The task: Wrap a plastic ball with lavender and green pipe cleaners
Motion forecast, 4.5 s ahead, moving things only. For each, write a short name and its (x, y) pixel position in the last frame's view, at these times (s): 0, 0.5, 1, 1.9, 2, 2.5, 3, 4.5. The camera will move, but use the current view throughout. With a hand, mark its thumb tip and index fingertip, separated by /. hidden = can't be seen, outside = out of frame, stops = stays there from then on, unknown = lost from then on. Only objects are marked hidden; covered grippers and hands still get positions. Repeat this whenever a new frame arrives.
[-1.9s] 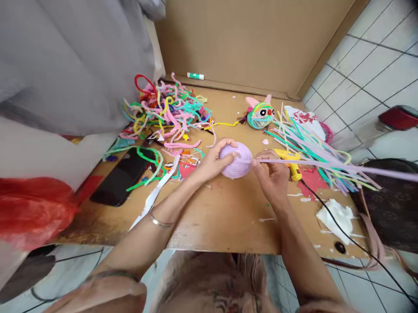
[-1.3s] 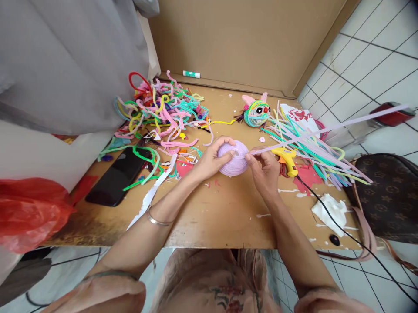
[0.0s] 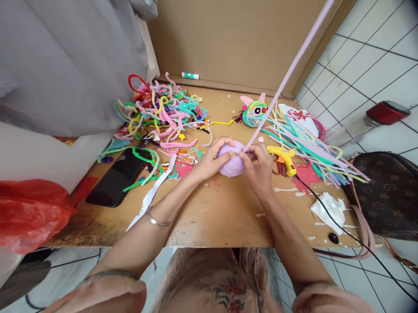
long lavender pipe cleaner: (286, 78) (286, 74) (285, 70) (286, 76) (292, 72) (304, 79) (313, 87) (320, 165)
left hand: (232, 154)/(234, 148) (228, 151)/(233, 147) (232, 154)/(234, 148) (232, 151)/(236, 146) (233, 151)/(236, 146) (232, 151)/(232, 151) (235, 161)/(235, 152) (242, 169)/(234, 152)
right hand: (240, 151)/(242, 154) (239, 151)/(241, 155) (240, 152)/(242, 155) (240, 152)/(241, 156) (240, 152)/(242, 156) (241, 152)/(243, 158) (243, 152)/(244, 158) (254, 158)/(245, 156)

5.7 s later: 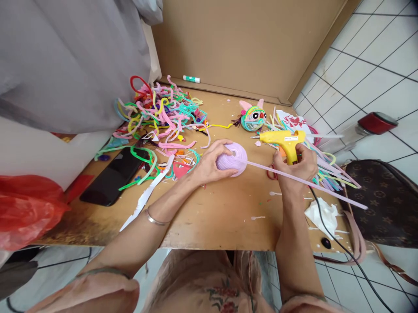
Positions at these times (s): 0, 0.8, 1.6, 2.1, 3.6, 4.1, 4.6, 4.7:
long lavender pipe cleaner: (304, 182) (318, 202) (314, 199) (304, 186) (263, 92) (303, 79) (236, 103) (243, 104)
yellow hot glue gun: (285, 142) (271, 150) (271, 149) hidden (282, 166) stops
right hand: (278, 152)/(290, 147) (271, 161)/(275, 154) (269, 160)/(272, 154) unknown

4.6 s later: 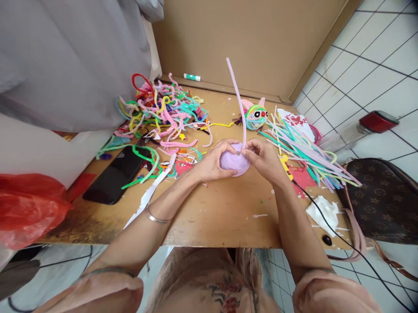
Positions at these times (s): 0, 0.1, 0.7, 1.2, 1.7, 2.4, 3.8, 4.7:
long lavender pipe cleaner: (239, 102) (246, 103) (249, 92) (242, 85) (235, 83) (233, 92) (256, 98) (258, 103)
left hand: (234, 173)/(236, 156) (234, 173)/(236, 156) (234, 174)/(236, 156) (235, 174)/(236, 157) (238, 166)/(236, 157) (239, 163)/(235, 154) (232, 151)/(230, 147) (235, 156)/(232, 147)

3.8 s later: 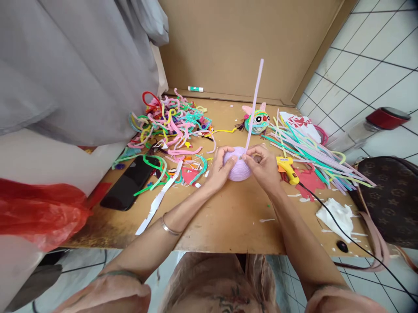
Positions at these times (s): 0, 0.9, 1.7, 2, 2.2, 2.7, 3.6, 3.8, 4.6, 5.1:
long lavender pipe cleaner: (255, 104) (257, 108) (258, 121) (262, 117) (261, 116) (265, 120) (250, 116) (255, 117) (270, 118) (273, 117)
left hand: (235, 156)/(232, 152) (238, 160)/(235, 152) (236, 156)/(240, 149) (242, 161)/(237, 146) (242, 161)/(237, 146) (241, 162)/(239, 147) (243, 165)/(240, 148) (243, 165)/(237, 150) (237, 163)/(239, 150) (237, 156)/(239, 150)

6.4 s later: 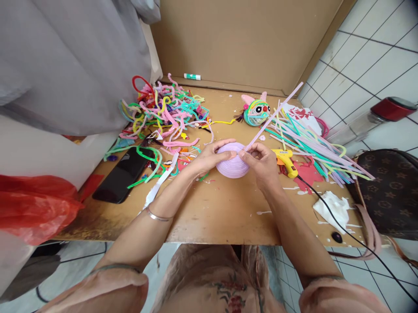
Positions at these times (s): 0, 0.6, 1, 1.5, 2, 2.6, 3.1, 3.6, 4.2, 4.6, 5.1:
long lavender pipe cleaner: (273, 116) (299, 139) (295, 139) (297, 142) (301, 140) (313, 144) (320, 146) (300, 153) (304, 152) (303, 117) (274, 101)
yellow hot glue gun: (285, 159) (282, 156) (281, 155) (289, 145) (280, 143) (273, 146) (273, 148) (281, 147) (289, 161) stops
right hand: (239, 152)/(244, 154) (264, 151)/(259, 142) (275, 159)/(290, 161) (283, 152)/(295, 150) (277, 154)/(289, 151) (270, 157)/(279, 149) (273, 158)/(278, 153) (277, 156)/(282, 158) (256, 160)/(256, 156) (242, 153)/(246, 156) (242, 152)/(246, 156)

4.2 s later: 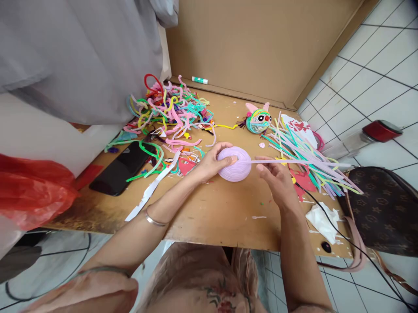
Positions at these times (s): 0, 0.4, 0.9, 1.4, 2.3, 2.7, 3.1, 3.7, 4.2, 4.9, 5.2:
long lavender pipe cleaner: (300, 162) (301, 130) (276, 113) (257, 109) (251, 115) (245, 103) (245, 96) (245, 93) (237, 93) (264, 120) (277, 117)
left hand: (237, 159)/(232, 147) (238, 161)/(232, 149) (239, 162)/(233, 151) (239, 164)/(233, 151) (243, 178)/(237, 149) (239, 175)/(235, 147) (235, 171)/(238, 151) (234, 166)/(238, 153) (235, 167)/(238, 153) (238, 158)/(232, 153) (235, 157)/(232, 153)
right hand: (255, 166)/(255, 162) (243, 158)/(246, 161) (243, 157)/(246, 161) (237, 159)/(245, 161) (240, 161)/(245, 161) (240, 161)/(246, 161) (236, 161)/(245, 164) (240, 161)/(245, 163) (237, 161)/(243, 164) (239, 158)/(247, 160) (242, 158)/(248, 163)

